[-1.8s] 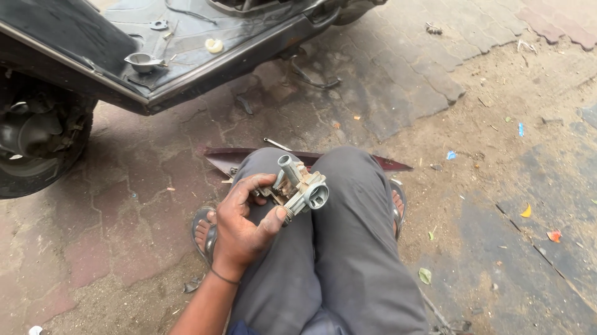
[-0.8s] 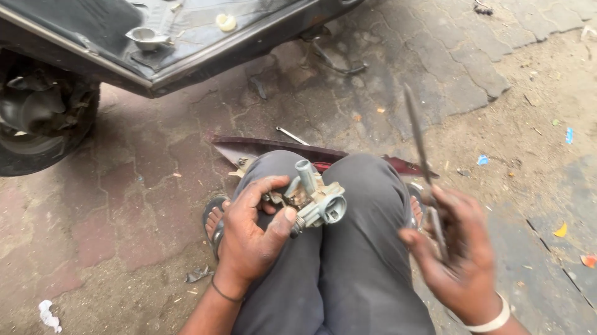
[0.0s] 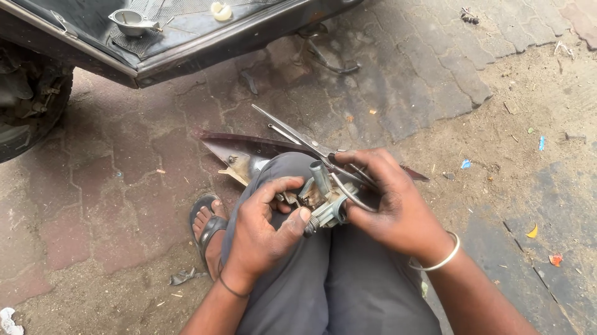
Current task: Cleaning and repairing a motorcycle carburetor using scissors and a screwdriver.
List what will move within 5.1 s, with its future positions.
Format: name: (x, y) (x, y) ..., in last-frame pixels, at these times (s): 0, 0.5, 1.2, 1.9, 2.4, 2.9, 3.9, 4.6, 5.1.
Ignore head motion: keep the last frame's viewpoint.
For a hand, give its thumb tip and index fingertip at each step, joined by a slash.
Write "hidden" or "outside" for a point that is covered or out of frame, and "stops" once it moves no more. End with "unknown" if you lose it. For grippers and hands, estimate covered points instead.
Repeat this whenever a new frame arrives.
metal carburetor body: (320, 198) (313, 199) (310, 209) (308, 214) (315, 208) (317, 207) (307, 207) (234, 218) (132, 319)
large metal scissors: (326, 155) (461, 134) (337, 173) (319, 189) (376, 186) (419, 250) (420, 234) (579, 252) (391, 224)
left hand: (307, 213)/(299, 182) (282, 200)/(285, 178) (284, 196)/(284, 177) (288, 195)/(287, 181) (286, 195)/(286, 180) (300, 213)/(280, 170) (314, 222)/(295, 165) (227, 233)/(184, 193) (1, 278)/(37, 266)
right hand: (351, 208)/(341, 161) (395, 198)/(410, 172) (333, 224)/(346, 191) (334, 226)/(338, 190) (358, 241)/(368, 206) (413, 295)/(429, 259) (396, 266)/(415, 227) (510, 277)/(550, 237) (402, 253)/(407, 231)

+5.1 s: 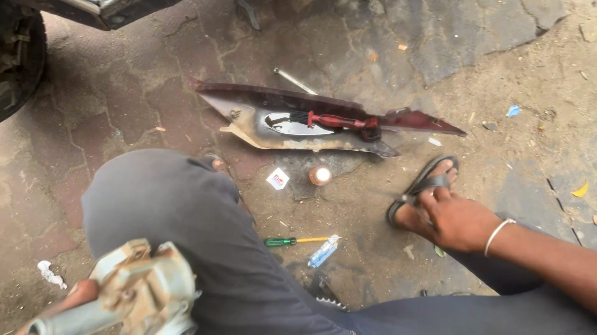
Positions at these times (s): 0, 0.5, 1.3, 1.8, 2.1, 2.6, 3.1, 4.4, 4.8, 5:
metal carburetor body: (135, 293) (96, 318) (56, 285) (133, 221) (225, 198) (328, 205) (331, 202) (351, 205) (349, 202) (350, 189)
large metal scissors: (410, 197) (282, 189) (286, 219) (286, 219) hidden hidden hidden hidden hidden hidden
yellow screwdriver shaft: (312, 239) (312, 239) (327, 217) (347, 188) (440, 173) (395, 204) (394, 233) (437, 173) (434, 205) (449, 217)
green screwdriver handle: (279, 242) (279, 242) (326, 239) (406, 235) (481, 223) (435, 272) (429, 295) (442, 232) (441, 242) (467, 275)
left hand: outside/(28, 247) outside (70, 314)/outside (148, 240)/(59, 190) (235, 208)/(167, 152) (329, 241)/(299, 149) (320, 198)/(319, 151) (350, 222)/(341, 158) (347, 216)/(341, 155) (346, 202)/(339, 147)
right hand: (420, 225)/(427, 200) (288, 215)/(294, 193) (286, 239)/(274, 228) (408, 255)/(394, 227) (495, 229)/(498, 222) (436, 281)/(429, 242) (421, 292)/(426, 267) (426, 225)/(439, 213) (450, 241)/(457, 228) (452, 272)/(462, 254)

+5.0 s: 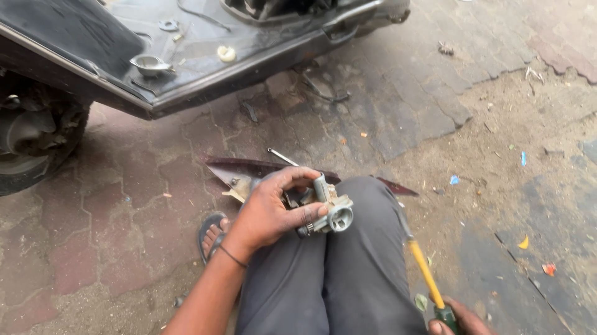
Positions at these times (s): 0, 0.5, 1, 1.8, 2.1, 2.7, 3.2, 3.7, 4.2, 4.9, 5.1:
metal carburetor body: (326, 207) (328, 208) (328, 209) (329, 213) (326, 213) (296, 216) (300, 216) (317, 225) (325, 223) (332, 223) (333, 222)
yellow screwdriver shaft: (422, 265) (371, 272) (443, 271) (421, 312) (439, 247) (390, 244) (405, 202) (375, 173) (464, 154) (405, 183) (396, 174)
green screwdriver handle: (447, 319) (404, 329) (455, 334) outside (500, 281) (396, 173) (339, 177) (300, 187) (305, 193) (310, 192) (311, 192)
left hand: (324, 214)/(318, 180) (324, 212)/(317, 178) (324, 211)/(317, 179) (318, 212)/(314, 180) (318, 215)/(315, 182) (277, 221)/(269, 191) (279, 221)/(273, 191) (310, 236)/(317, 199) (314, 235)/(322, 207) (319, 232)/(328, 206) (318, 231)/(326, 206)
right hand: (433, 317)/(439, 299) (397, 324)/(400, 303) (459, 329)/(455, 302) outside/(446, 323) (483, 286)/(492, 269) (406, 217)/(387, 191) (369, 200)/(363, 175) (329, 194)/(329, 179) (484, 150)/(477, 157) (448, 175)/(432, 179) (430, 162)/(421, 163)

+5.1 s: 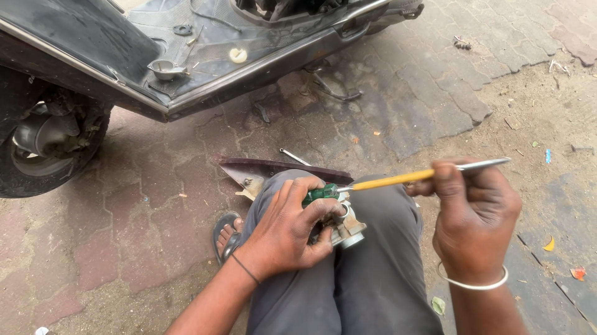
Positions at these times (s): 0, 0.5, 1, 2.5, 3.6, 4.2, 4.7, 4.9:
metal carburetor body: (343, 225) (342, 227) (343, 230) (334, 206) (335, 210) stops
yellow screwdriver shaft: (410, 177) (376, 177) (385, 179) (411, 253) (392, 258) (403, 258) (415, 258) (422, 255)
green screwdriver handle: (321, 195) (318, 192) (321, 195) (440, 314) (435, 314) (440, 304) (461, 310) (457, 297)
left hand: (328, 234)/(336, 209) (323, 233)/(330, 208) (324, 235)/(333, 210) (316, 204)/(314, 176) (320, 209)/(322, 179) stops
right hand: (447, 163)/(438, 165) (393, 168)/(395, 165) (447, 157)/(415, 158) (421, 311)/(430, 285) (411, 310)/(418, 288) (431, 323)/(431, 281) (441, 325)/(452, 300) (451, 330)/(452, 304)

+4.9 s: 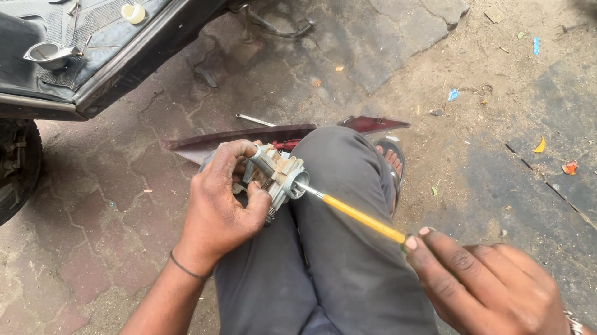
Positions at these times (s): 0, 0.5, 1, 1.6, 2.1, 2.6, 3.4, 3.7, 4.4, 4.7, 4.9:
metal carburetor body: (278, 177) (279, 175) (281, 177) (282, 176) (274, 177) (152, 241) (111, 332) (138, 321) (210, 220) (207, 216) (247, 185)
large metal scissors: hidden hidden hidden hidden hidden (243, 278) (220, 218) (224, 244) hidden hidden hidden
yellow screwdriver shaft: (358, 215) (361, 214) (362, 218) (368, 218) (360, 207) (366, 154) (210, 179) stops
green screwdriver handle: (410, 245) (434, 259) (417, 256) (454, 268) (428, 242) (446, 177) (239, 189) stops
left hand: (254, 186)/(252, 150) (252, 186)/(252, 148) (252, 185)/(254, 148) (253, 186)/(256, 146) (246, 188)/(241, 152) (132, 263)/(99, 231) outside outside (202, 238)/(183, 233) (243, 284)/(157, 279) (181, 293)/(108, 299)
right hand: (421, 268)/(417, 244) (422, 267)/(418, 240) (423, 266)/(428, 248) (426, 262)/(425, 239) (418, 241)/(417, 222) (432, 189)/(423, 158) (241, 218)/(236, 212) (251, 240)/(241, 238) (244, 219)/(210, 191) (213, 247)/(190, 191) (234, 207)/(226, 160)

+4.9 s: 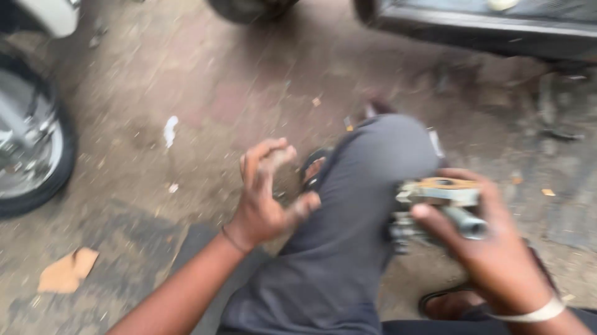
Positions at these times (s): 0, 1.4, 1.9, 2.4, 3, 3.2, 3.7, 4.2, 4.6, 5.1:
metal carburetor body: (440, 207) (575, 281) (568, 274) (526, 223) (527, 213) (539, 213) (560, 212) (580, 211) (564, 210) (547, 207)
right hand: (419, 210)/(443, 172) (519, 276)/outside (493, 271)/outside (549, 262)/(593, 200) (547, 255)/(552, 217) (560, 254)/(570, 212) (575, 249)/outside (582, 246)/outside (564, 244)/outside (542, 238)/(582, 209)

